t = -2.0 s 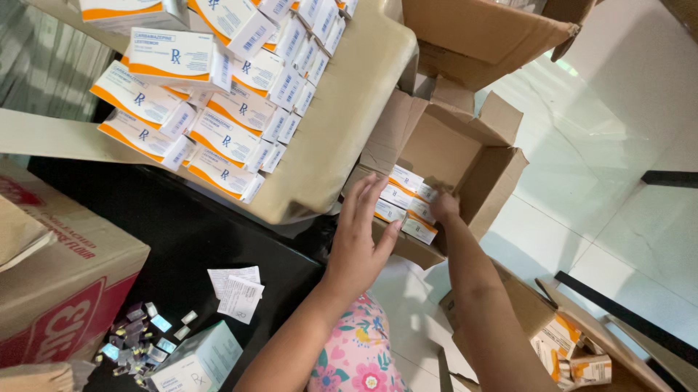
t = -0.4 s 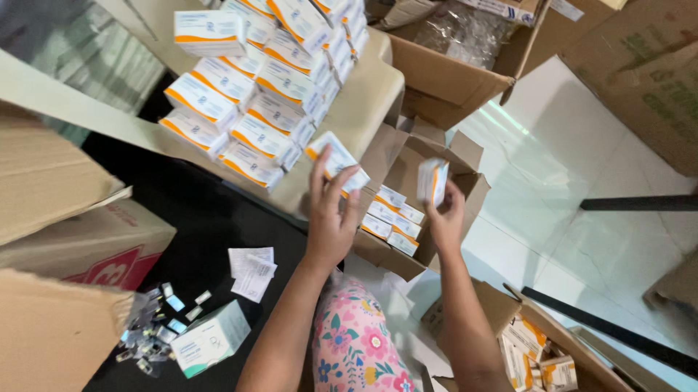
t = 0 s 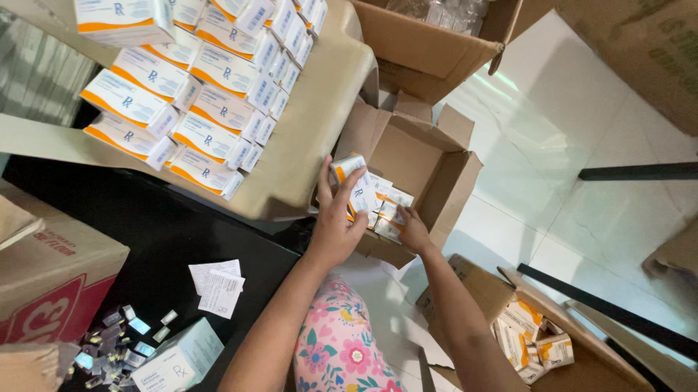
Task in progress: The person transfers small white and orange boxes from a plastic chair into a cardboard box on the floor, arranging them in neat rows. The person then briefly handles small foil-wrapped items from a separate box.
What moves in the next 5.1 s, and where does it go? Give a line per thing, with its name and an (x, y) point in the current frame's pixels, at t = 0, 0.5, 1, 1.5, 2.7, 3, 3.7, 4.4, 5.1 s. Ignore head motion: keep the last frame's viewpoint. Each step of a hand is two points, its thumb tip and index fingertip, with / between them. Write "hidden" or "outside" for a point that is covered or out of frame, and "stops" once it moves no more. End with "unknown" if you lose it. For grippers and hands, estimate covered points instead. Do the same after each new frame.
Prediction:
white and orange medicine box: (354, 185) (397, 193) (396, 191) hidden hidden hidden hidden hidden hidden
white and orange medicine box: (210, 9) (210, 9) (210, 9) (210, 9) (360, 156) (386, 162) (422, 166) (419, 191) (419, 201)
left hand: (361, 211)/(362, 168) (373, 228)/(365, 178) (363, 199)/(351, 164) (337, 171)/(324, 142) (352, 173)/(338, 156) (381, 195)/(360, 174) (376, 193)/(355, 166) (373, 184)/(360, 164) (377, 183)/(365, 164)
right hand: (405, 229)/(400, 201) (399, 206)/(406, 197) (405, 199)/(407, 181) (323, 87)/(345, 42) (396, 202)/(411, 186) (392, 203)/(392, 188) (413, 177)/(421, 168) (416, 186)/(421, 176) (404, 173)/(414, 173)

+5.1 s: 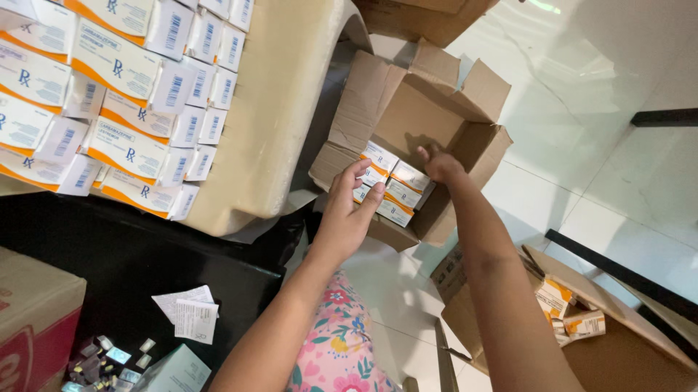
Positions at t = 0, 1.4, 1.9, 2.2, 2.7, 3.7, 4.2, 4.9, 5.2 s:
white and orange medicine box: hidden hidden hidden hidden hidden (74, 175) (381, 177) (459, 197) (467, 185)
left hand: (381, 186)/(368, 159) (383, 179)/(372, 159) (377, 178)/(371, 161) (375, 177)/(369, 161) (374, 199)/(362, 168) (131, 211)/(51, 187) (396, 207)/(357, 170) (457, 232)/(465, 185) (452, 221)/(464, 168)
right hand: (419, 149)/(430, 147) (448, 195)/(417, 188) (435, 145)/(430, 161) (439, 152)/(424, 166) (430, 151)/(442, 136) (444, 209)/(440, 192) (406, 208)/(403, 199) (511, 190)/(476, 172) (473, 169)/(477, 157)

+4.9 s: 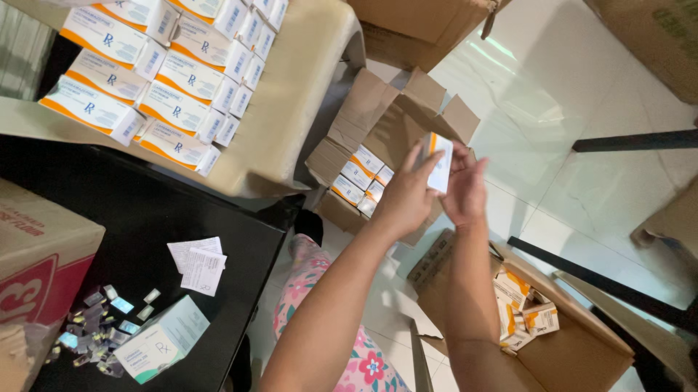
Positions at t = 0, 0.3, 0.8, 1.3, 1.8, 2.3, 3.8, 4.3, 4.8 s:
white and orange medicine box: hidden hidden hidden hidden hidden (251, 150) (351, 121) (347, 121) (392, 142)
white and orange medicine box: hidden hidden hidden hidden hidden hidden (413, 181) (405, 193) (405, 193)
left hand: (438, 194)/(443, 150) (433, 186)/(442, 135) (435, 169)/(430, 126) (439, 167)/(431, 125) (276, 145)/(229, 133) (258, 149)/(230, 152) (371, 137)/(320, 114) (371, 136)/(321, 112) (398, 156)/(377, 133)
right hand: (483, 164)/(452, 151) (449, 152)/(452, 143) (422, 165)/(426, 158) (413, 153)/(416, 143) (294, 93)/(286, 57) (271, 140)/(261, 122) (428, 183)/(413, 177) (422, 191)/(408, 183) (420, 150)/(414, 133)

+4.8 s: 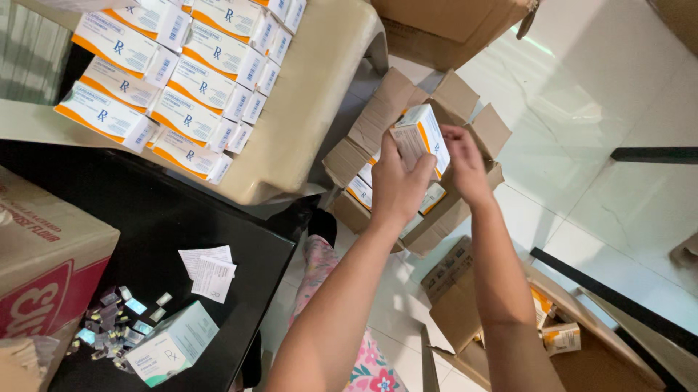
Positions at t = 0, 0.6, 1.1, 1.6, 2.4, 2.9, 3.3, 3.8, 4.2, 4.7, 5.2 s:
white and orange medicine box: hidden hidden hidden outside (264, 150) (366, 138) (408, 139) (420, 139) (402, 138) stops
white and orange medicine box: hidden hidden hidden hidden outside (410, 160) (406, 156) (398, 148) (398, 148) hidden hidden
white and orange medicine box: hidden hidden hidden hidden hidden hidden hidden hidden hidden outside (429, 158)
left hand: (429, 156)/(406, 129) (418, 131)/(357, 103) (393, 119)/(349, 98) (312, 143)/(274, 127) (314, 140)/(274, 137) (369, 134)/(329, 121) (403, 144)/(367, 122) (392, 132)/(343, 109) (371, 127)/(334, 108) (320, 147)/(291, 131) (425, 163)/(382, 128)
right hand: (447, 149)/(441, 130) (416, 147)/(421, 138) (417, 118)/(429, 103) (275, 1)/outside (358, 8)/outside (410, 158)/(417, 149) (438, 162)/(412, 143) (425, 141)/(434, 134) (434, 118)/(461, 97) (289, 36)/(289, 6) (443, 168)/(454, 151)

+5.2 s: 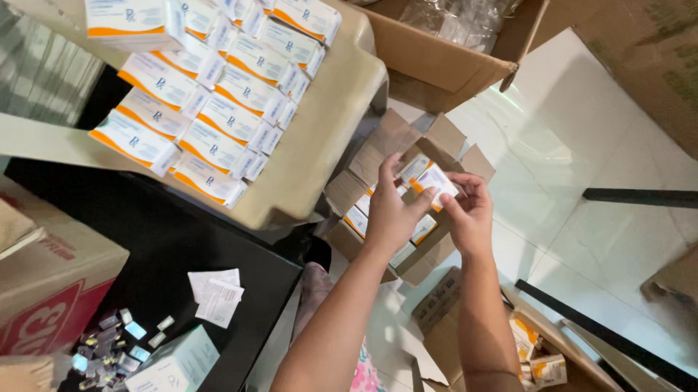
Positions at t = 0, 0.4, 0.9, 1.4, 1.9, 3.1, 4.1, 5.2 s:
white and orange medicine box: hidden hidden (302, 42) (297, 171) (286, 181) (441, 172) hidden hidden
white and orange medicine box: hidden hidden hidden (249, 114) (290, 134) hidden hidden hidden
white and orange medicine box: hidden hidden hidden hidden hidden hidden (301, 37) (317, 172)
white and orange medicine box: (133, 21) (133, 21) (133, 21) (133, 21) (133, 21) (133, 21) (133, 21) (220, 38)
left hand: (432, 189)/(394, 155) (425, 169)/(389, 142) (322, 175)/(293, 162) (300, 179)/(272, 177) (294, 188)/(257, 192) (437, 188)/(405, 153) (322, 179)/(285, 165) (314, 181)/(289, 173)
right hand: (444, 196)/(454, 182) (411, 179)/(422, 172) (304, 100)/(305, 65) (324, 151)/(318, 137) (319, 134)/(328, 127) (443, 192)/(449, 177) (308, 52)/(302, 7) (275, 74)/(266, 46)

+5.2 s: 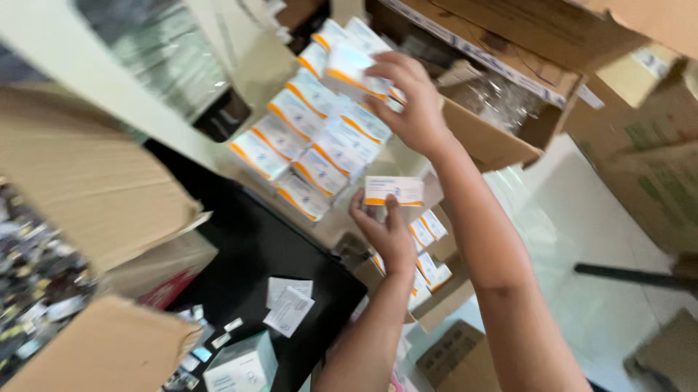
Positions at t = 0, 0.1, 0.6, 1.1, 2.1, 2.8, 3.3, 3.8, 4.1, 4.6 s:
white and orange medicine box: (394, 191) (400, 192) (455, 190) (472, 185) (427, 192) hidden hidden hidden hidden hidden
white and orange medicine box: (358, 72) (441, 112) (453, 219) hidden hidden hidden hidden hidden hidden hidden
white and orange medicine box: hidden hidden hidden hidden hidden (326, 173) (324, 174) (451, 251) (445, 251) (434, 241)
white and orange medicine box: hidden hidden (302, 154) (302, 154) (302, 154) (302, 154) (291, 179) (402, 177) (431, 210) (446, 210)
left hand: (392, 199)/(365, 190) (398, 200)/(371, 191) (454, 201)/(427, 183) (472, 195)/(446, 175) (486, 204)/(456, 173) (342, 221)/(315, 202) (307, 224)/(295, 194) (411, 216)/(402, 194) (454, 227)/(427, 204) (464, 223)/(438, 200)
right hand: (374, 104)/(377, 81) (449, 143)/(462, 123) (455, 228)/(461, 218) (454, 186)/(441, 188) (446, 195)/(450, 199) (331, 201)/(338, 169) (326, 203)/(338, 181) (446, 267)/(460, 253) (441, 262)/(449, 247) (427, 243)/(432, 233)

